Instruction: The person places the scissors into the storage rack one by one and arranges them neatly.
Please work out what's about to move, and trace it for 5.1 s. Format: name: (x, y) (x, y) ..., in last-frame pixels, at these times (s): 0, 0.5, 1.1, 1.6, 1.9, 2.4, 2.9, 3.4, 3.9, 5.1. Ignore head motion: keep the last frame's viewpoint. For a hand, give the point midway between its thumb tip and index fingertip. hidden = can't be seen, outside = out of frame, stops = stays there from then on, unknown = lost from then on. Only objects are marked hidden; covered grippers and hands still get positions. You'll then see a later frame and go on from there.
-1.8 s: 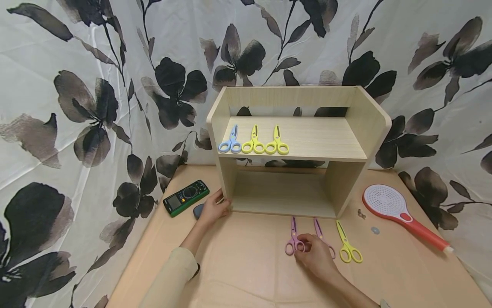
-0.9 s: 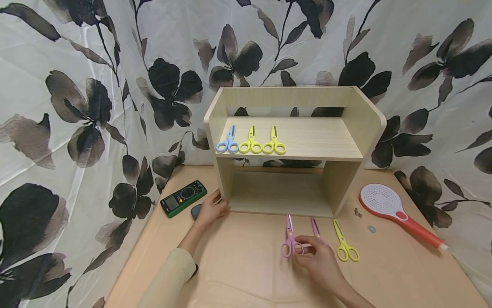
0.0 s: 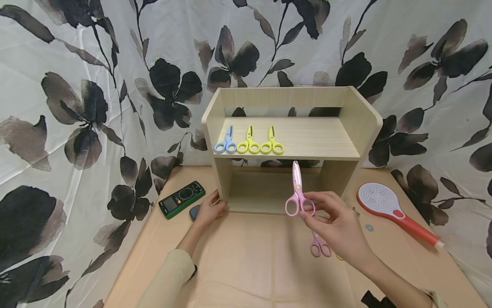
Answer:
pink scissors: (298, 193) (301, 157) (299, 138) (296, 138) (295, 140) stops
right hand: (302, 209) (302, 169) (300, 145) (297, 144) (296, 145) (295, 146) (296, 150) (296, 151) (307, 154) (320, 232)

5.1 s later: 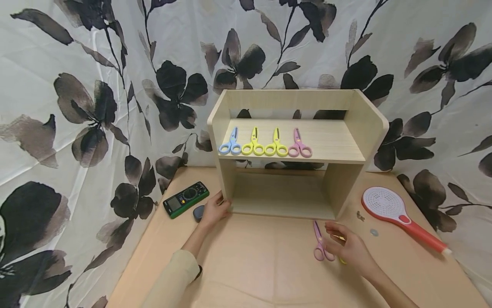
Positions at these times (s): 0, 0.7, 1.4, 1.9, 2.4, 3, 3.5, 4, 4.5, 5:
pink scissors: (321, 242) (321, 242) (320, 241) (320, 241) (321, 242) (319, 242) (320, 242) (321, 236) (323, 221) (326, 191)
right hand: (323, 235) (322, 248) (323, 251) (322, 250) (324, 249) (323, 250) (324, 251) (323, 247) (325, 233) (329, 204)

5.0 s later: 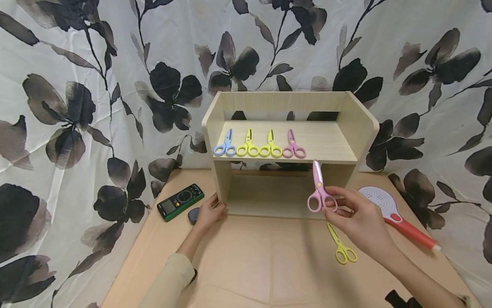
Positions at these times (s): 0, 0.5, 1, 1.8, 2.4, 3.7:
pink scissors: (320, 190) (325, 157) (321, 144) (314, 145) stops
right hand: (324, 203) (328, 166) (322, 150) (317, 150) (317, 151) (342, 190)

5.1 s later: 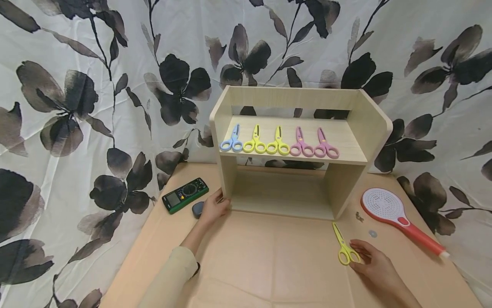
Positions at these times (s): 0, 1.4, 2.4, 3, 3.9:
yellow scissors: (344, 246) (345, 245) (351, 234) (364, 202) (353, 145)
right hand: (349, 255) (350, 253) (356, 245) (372, 215) (358, 153)

